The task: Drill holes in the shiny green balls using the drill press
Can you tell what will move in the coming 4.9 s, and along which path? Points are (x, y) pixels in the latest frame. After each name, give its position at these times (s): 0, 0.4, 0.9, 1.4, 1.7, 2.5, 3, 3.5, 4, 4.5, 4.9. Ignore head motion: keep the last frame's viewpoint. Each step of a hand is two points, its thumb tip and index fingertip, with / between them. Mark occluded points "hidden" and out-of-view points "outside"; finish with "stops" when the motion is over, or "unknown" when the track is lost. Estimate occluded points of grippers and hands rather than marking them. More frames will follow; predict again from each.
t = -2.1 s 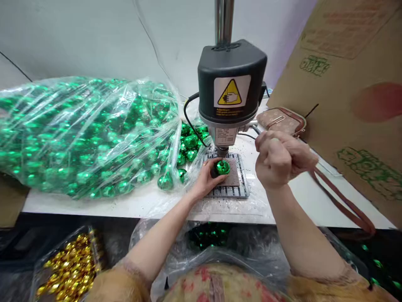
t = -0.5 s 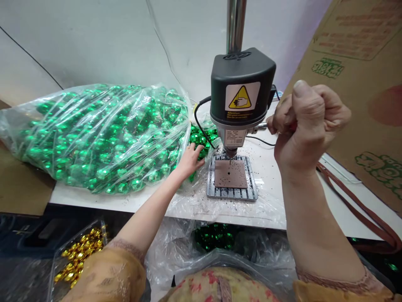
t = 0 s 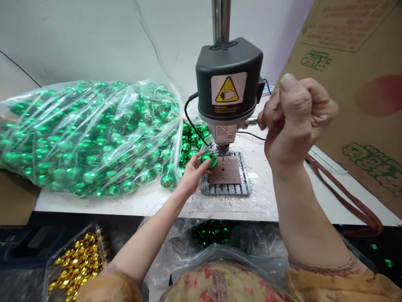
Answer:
drill press feed lever: (263, 121) (266, 121) (264, 117) (262, 127) (261, 129) (259, 132) (263, 122) (261, 121) (263, 121) stops
shiny green ball: (209, 160) (217, 163) (224, 166) (224, 166) (224, 166) (224, 166) (220, 173) (221, 234) hidden hidden hidden
shiny green ball: hidden hidden hidden hidden hidden hidden hidden hidden (194, 152) (214, 162) (219, 162)
left hand: (210, 159)/(207, 152) (220, 166)/(215, 155) (228, 172)/(222, 158) (228, 173)/(223, 159) (227, 172)/(223, 158) (229, 172)/(223, 158) (224, 177)/(218, 166) (219, 222)/(225, 215) (194, 159)/(200, 150) (212, 160)/(212, 153) (217, 161)/(214, 154)
right hand: (285, 76)/(283, 121) (291, 69)/(286, 120) (289, 52)/(287, 110) (281, 106)/(281, 142) (279, 117)/(282, 149) (264, 142)/(276, 163) (280, 81)/(282, 126) (284, 78)/(284, 121) (286, 77)/(284, 122) (284, 77)/(283, 121) (284, 68)/(283, 118)

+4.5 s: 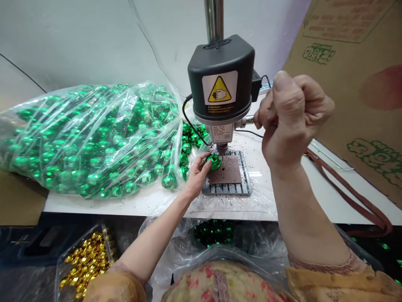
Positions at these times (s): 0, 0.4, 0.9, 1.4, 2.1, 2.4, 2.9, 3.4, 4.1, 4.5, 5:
drill press feed lever: (259, 119) (259, 119) (257, 110) (257, 111) (257, 110) (258, 116) (257, 127) (256, 128) (255, 130) (256, 119) (254, 119)
shiny green ball: (214, 162) (218, 161) (223, 164) (222, 162) (224, 165) (224, 165) (224, 165) (224, 165) (224, 165) (220, 176) hidden
left hand: (211, 159)/(211, 153) (216, 161)/(214, 154) (225, 166)/(220, 155) (222, 161)/(219, 152) (227, 169)/(221, 159) (227, 169)/(222, 158) (228, 169)/(223, 158) (228, 170)/(223, 159) (229, 170)/(222, 159) (226, 180)/(217, 170) (198, 192)/(209, 186)
right hand: (276, 74)/(278, 120) (276, 65)/(279, 117) (269, 31)/(277, 75) (272, 31)/(278, 76) (269, 31)/(277, 77) (269, 56)/(278, 108) (275, 110)/(274, 147) (266, 127)/(276, 153) (257, 144)/(272, 163) (274, 69)/(279, 113) (279, 70)/(282, 115)

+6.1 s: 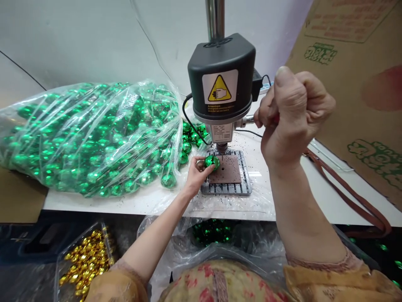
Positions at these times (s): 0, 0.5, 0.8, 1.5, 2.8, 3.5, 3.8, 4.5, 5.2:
drill press feed lever: (259, 118) (259, 118) (259, 117) (257, 127) (257, 129) (256, 121) (257, 120) (257, 120) (260, 120)
shiny green ball: (212, 163) (219, 163) (223, 165) (224, 165) (224, 165) (222, 232) hidden hidden hidden
shiny green ball: (183, 158) (183, 158) (183, 158) (183, 158) (183, 158) (183, 158) (186, 155) (192, 150) (219, 162)
left hand: (216, 164)/(204, 159) (224, 167)/(215, 160) (227, 170)/(221, 158) (228, 172)/(221, 158) (228, 171)/(221, 158) (224, 240)/(231, 232) (185, 159)/(188, 155) (191, 148)/(188, 141) (222, 164)/(215, 153)
right hand: (280, 64)/(280, 115) (282, 67)/(281, 116) (281, 64)/(279, 116) (275, 110)/(275, 145) (267, 129)/(276, 157) (280, 73)/(277, 118) (280, 74)/(279, 117) (282, 75)/(278, 120) (280, 71)/(279, 121)

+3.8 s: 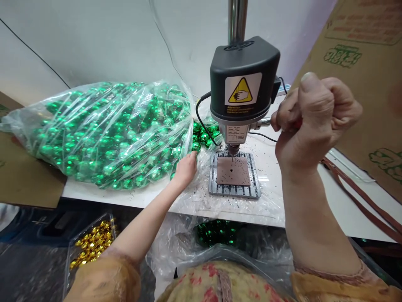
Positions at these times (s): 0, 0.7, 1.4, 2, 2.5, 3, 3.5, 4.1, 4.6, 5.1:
drill press feed lever: (276, 122) (277, 121) (281, 121) (279, 122) (276, 129) (273, 130) (271, 133) (275, 121) stops
shiny green ball: (197, 154) (203, 149) (229, 162) (234, 166) (234, 166) (233, 165) (233, 166) (236, 202) hidden hidden
left hand: (194, 158)/(197, 155) (201, 147)/(198, 141) (231, 165)/(225, 154) (237, 173)/(231, 158) (237, 172)/(231, 159) (237, 173)/(232, 159) (237, 173)/(232, 159) (243, 214)/(238, 193) (199, 164)/(211, 159) (204, 140)/(203, 133)
right hand: (306, 76)/(300, 119) (307, 78)/(299, 123) (308, 73)/(300, 124) (305, 80)/(299, 126) (298, 115)/(295, 148) (288, 131)/(293, 156) (276, 142)/(290, 166) (300, 74)/(301, 117) (307, 72)/(298, 118) (307, 72)/(302, 117)

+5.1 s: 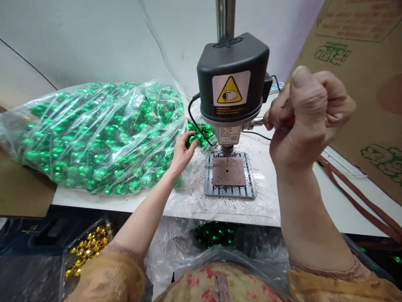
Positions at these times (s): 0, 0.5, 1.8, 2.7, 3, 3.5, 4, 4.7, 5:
drill press feed lever: (268, 121) (271, 121) (267, 128) (265, 132) (266, 128) (268, 122) (266, 122) (267, 122) (270, 123)
shiny green ball: (192, 141) (219, 165) (229, 166) (229, 166) (229, 166) (231, 232) hidden hidden hidden
shiny green ball: hidden hidden hidden hidden hidden hidden (199, 140) (206, 159) (218, 164)
left hand: (198, 141)/(197, 133) (220, 164)/(216, 155) (234, 172)/(227, 160) (234, 172)/(226, 160) (234, 172)/(226, 159) (240, 254)/(236, 230) (201, 146)/(205, 140) (201, 153)/(205, 152) (217, 163)/(214, 156)
right hand: (299, 70)/(294, 118) (309, 60)/(293, 119) (292, 114)/(290, 150) (274, 138)/(286, 164) (284, 115)/(286, 154) (297, 70)/(294, 118) (299, 69)/(291, 121) (306, 71)/(290, 122) (297, 74)/(294, 122)

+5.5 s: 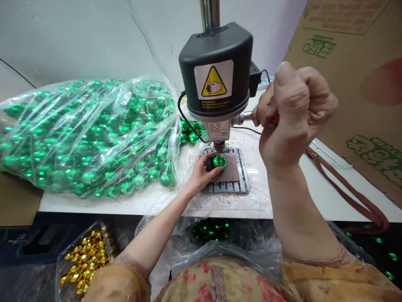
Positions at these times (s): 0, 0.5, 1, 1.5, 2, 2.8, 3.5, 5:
drill press feed lever: (257, 116) (256, 118) (254, 123) (253, 126) (254, 122) (254, 115) (253, 116) (255, 118)
shiny green ball: hidden hidden hidden hidden hidden hidden (192, 152) (221, 163)
left hand: (222, 166)/(216, 154) (226, 169)/(219, 156) (226, 168)/(219, 157) (226, 169)/(220, 157) (226, 168)/(219, 157) (195, 174)/(202, 170) (193, 148)/(184, 147) (228, 167)/(218, 157)
right hand: (285, 61)/(282, 116) (276, 81)/(280, 129) (273, 116)/(274, 149) (268, 126)/(273, 155) (270, 105)/(273, 144) (279, 66)/(276, 115) (282, 67)/(274, 120) (284, 79)/(276, 129)

